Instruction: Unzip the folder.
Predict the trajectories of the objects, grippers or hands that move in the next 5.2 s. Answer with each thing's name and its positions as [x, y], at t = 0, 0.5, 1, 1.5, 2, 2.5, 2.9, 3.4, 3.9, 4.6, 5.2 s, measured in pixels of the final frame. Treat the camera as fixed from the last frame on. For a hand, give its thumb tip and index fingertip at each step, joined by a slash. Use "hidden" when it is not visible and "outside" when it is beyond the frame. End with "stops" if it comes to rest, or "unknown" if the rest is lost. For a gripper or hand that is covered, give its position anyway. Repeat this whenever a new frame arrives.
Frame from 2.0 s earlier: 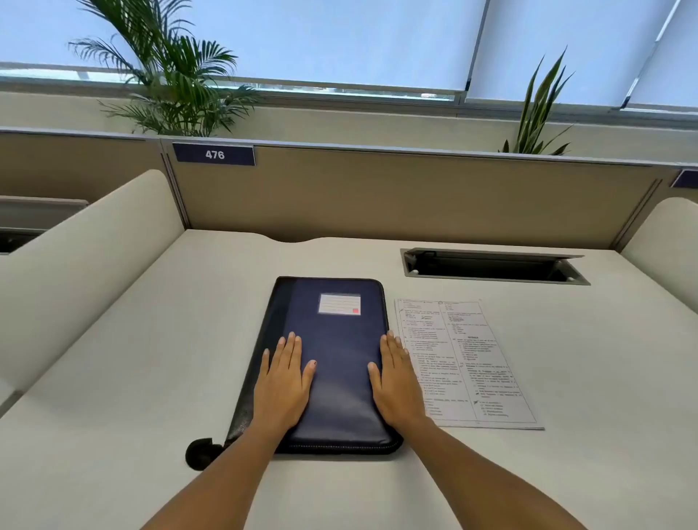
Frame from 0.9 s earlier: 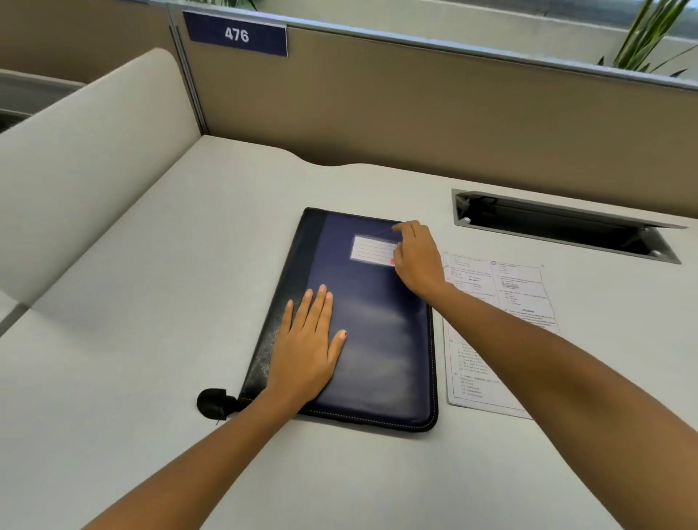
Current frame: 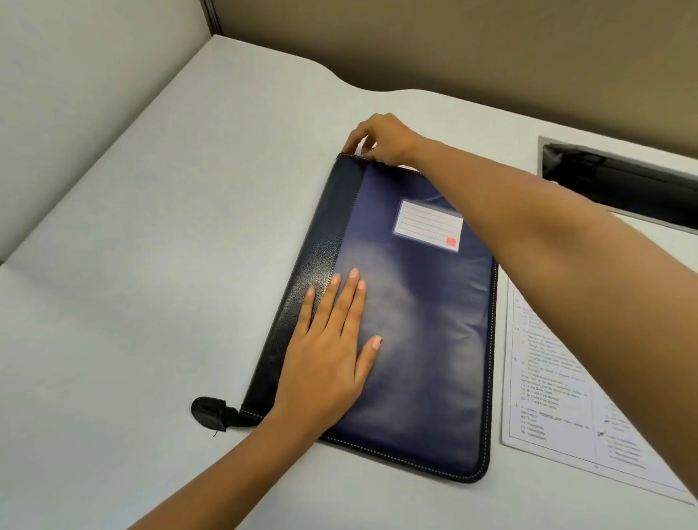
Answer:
navy zippered document folder: [387, 315] [387, 313] [384, 312] [383, 311] [387, 307] [388, 311] [390, 318] [395, 326] [396, 337] [395, 341] [389, 340]
left hand: [376, 334]/[358, 282] [375, 332]/[357, 281] [376, 334]/[355, 280] [375, 334]/[355, 279] [377, 335]/[357, 279] [378, 336]/[357, 280] [377, 336]/[357, 280] [377, 336]/[356, 282] [357, 329]/[343, 283] [304, 347]/[281, 317] [307, 349]/[272, 323]
right hand: [373, 153]/[348, 155] [362, 152]/[353, 157] [412, 165]/[408, 167] [500, 197]/[498, 194] [507, 256]/[508, 251] [506, 324]/[504, 319] [506, 397]/[502, 390] [495, 485]/[493, 482] [477, 508]/[473, 498] [392, 491]/[390, 482] [280, 448]/[280, 453]

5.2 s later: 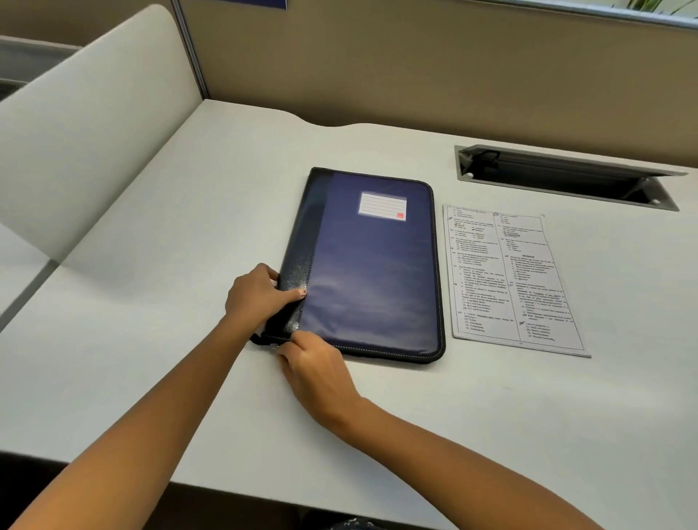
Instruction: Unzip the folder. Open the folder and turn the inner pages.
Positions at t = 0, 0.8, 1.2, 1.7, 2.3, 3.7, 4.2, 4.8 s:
navy zippered document folder: [360, 262] [359, 262] [360, 265] [347, 259] [273, 261] [276, 260] [274, 249] [265, 241]
left hand: [304, 290]/[276, 280] [322, 319]/[302, 279] [344, 348]/[313, 286] [280, 307]/[283, 283] [192, 306]/[220, 313] [302, 268]/[295, 236] [304, 260]/[300, 230] [306, 224]/[311, 213]
right hand: [293, 353]/[294, 357] [425, 339]/[431, 317] [449, 335]/[452, 324] [413, 308]/[402, 280] [367, 343]/[370, 313] [381, 207]/[395, 184] [383, 195]/[402, 173] [345, 230]/[344, 217]

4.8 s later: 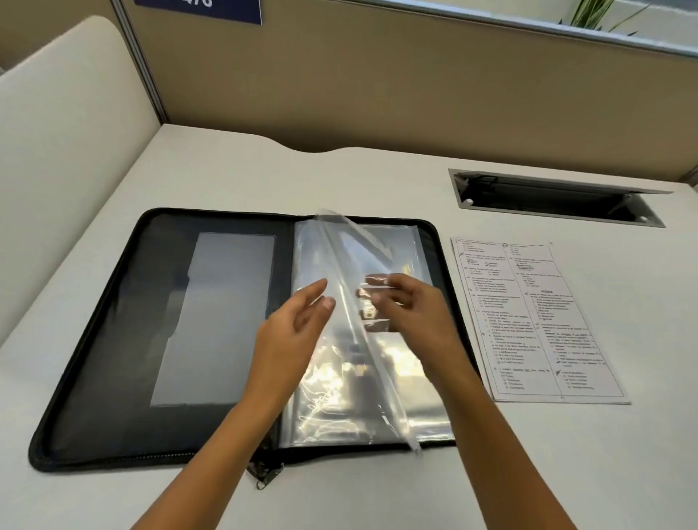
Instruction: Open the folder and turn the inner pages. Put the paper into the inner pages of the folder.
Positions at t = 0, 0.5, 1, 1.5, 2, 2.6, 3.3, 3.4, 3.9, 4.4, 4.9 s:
stack of printed paper sheets: [528, 315] [528, 315] [528, 315] [528, 315] [528, 315] [528, 315] [528, 315] [528, 315] [528, 315] [517, 315] [513, 316]
left hand: [332, 302]/[329, 279] [232, 305]/[238, 295] [203, 293]/[154, 257] [281, 294]/[261, 265] [334, 300]/[323, 286] [221, 305]/[220, 289] [331, 327]/[310, 287] [334, 335]/[312, 292] [372, 341]/[352, 297] [513, 379]/[506, 332] [520, 381]/[506, 336]
right hand: [372, 297]/[368, 281] [334, 285]/[319, 276] [395, 252]/[401, 223] [395, 231]/[393, 225] [414, 279]/[363, 285] [328, 309]/[298, 315] [377, 306]/[393, 275] [388, 305]/[404, 275] [490, 321]/[495, 301] [584, 344]/[610, 339] [595, 318]/[600, 338]

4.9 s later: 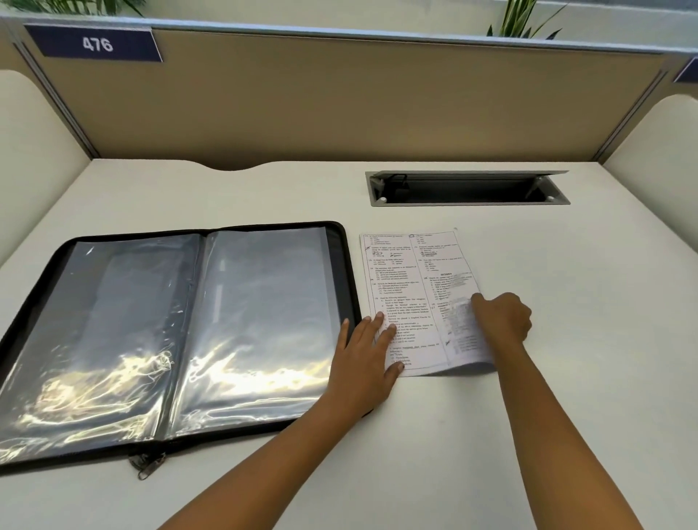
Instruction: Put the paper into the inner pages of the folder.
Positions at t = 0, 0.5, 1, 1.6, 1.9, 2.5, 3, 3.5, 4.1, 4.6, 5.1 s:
navy zippered document folder: [183, 337] [183, 337] [183, 337] [183, 337] [183, 337] [183, 337] [183, 337] [183, 337] [183, 337] [183, 337] [190, 321]
stack of printed paper sheets: [425, 301] [427, 301] [434, 290] [459, 205] [468, 277] [482, 248] [477, 261] [423, 231] [318, 210] [309, 186] [301, 179]
left hand: [403, 357]/[392, 317] [403, 359]/[393, 319] [402, 302]/[379, 280] [407, 213]/[399, 203] [415, 229]/[418, 224] [407, 247]/[414, 242] [407, 274]/[413, 269] [354, 256]/[365, 252] [228, 248]/[227, 235] [261, 253]/[252, 228] [253, 247]/[254, 247]
right hand: [480, 292]/[491, 310] [475, 294]/[485, 296] [483, 299]/[487, 284] [517, 243]/[524, 238] [534, 255]/[537, 250] [537, 270]/[538, 270] [522, 295]/[524, 290] [485, 271]/[481, 267] [354, 237]/[353, 221] [330, 214]/[330, 202] [322, 204]/[323, 192]

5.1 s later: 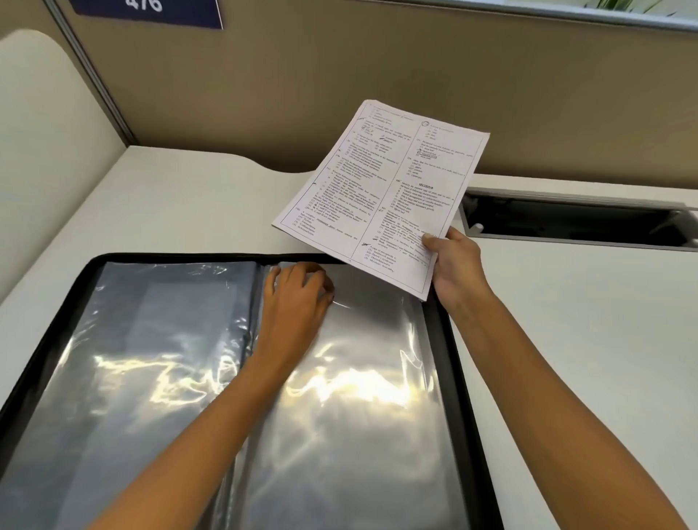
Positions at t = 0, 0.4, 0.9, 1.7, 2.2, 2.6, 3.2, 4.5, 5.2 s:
navy zippered document folder: [245, 393] [247, 372] [250, 349] [252, 339] [254, 342] [256, 343] [255, 343] [257, 348] [255, 340]
stack of printed paper sheets: [389, 199] [378, 183] [374, 173] [343, 152] [342, 182] [355, 181] [354, 176] [353, 175] [354, 180]
left hand: [327, 291]/[326, 289] [334, 278]/[328, 266] [335, 267]/[345, 269] [344, 276]/[348, 270] [343, 269]/[348, 264] [324, 264]/[332, 257] [297, 261]/[302, 254] [314, 266]/[313, 254] [266, 251]/[282, 256]
right hand: [423, 240]/[422, 223] [412, 226]/[412, 208] [402, 213]/[404, 198] [380, 198]/[387, 185] [392, 206]/[395, 190] [402, 207]/[404, 191] [400, 205]/[400, 183] [403, 208]/[404, 188] [398, 211]/[398, 190]

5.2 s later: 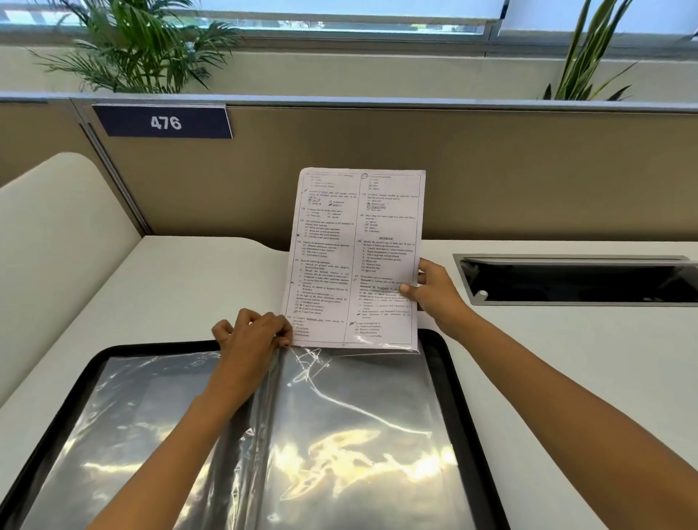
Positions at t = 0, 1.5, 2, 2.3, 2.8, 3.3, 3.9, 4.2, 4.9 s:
stack of printed paper sheets: [354, 260] [356, 255] [359, 262] [360, 272] [358, 287] [360, 282] [341, 297] [343, 328] [344, 356]
left hand: [270, 336]/[287, 341] [326, 362]/[327, 342] [338, 356]/[334, 334] [341, 355]/[338, 349] [331, 337]/[336, 343] [287, 344]/[293, 347] [270, 345]/[278, 347] [278, 349]/[285, 347] [303, 339]/[301, 342]
right hand: [400, 287]/[398, 267] [403, 279]/[403, 256] [403, 290]/[402, 266] [404, 294]/[405, 271] [396, 312]/[396, 288] [399, 309]/[396, 282] [386, 312]/[379, 286] [384, 307]/[376, 310] [392, 311]/[383, 308]

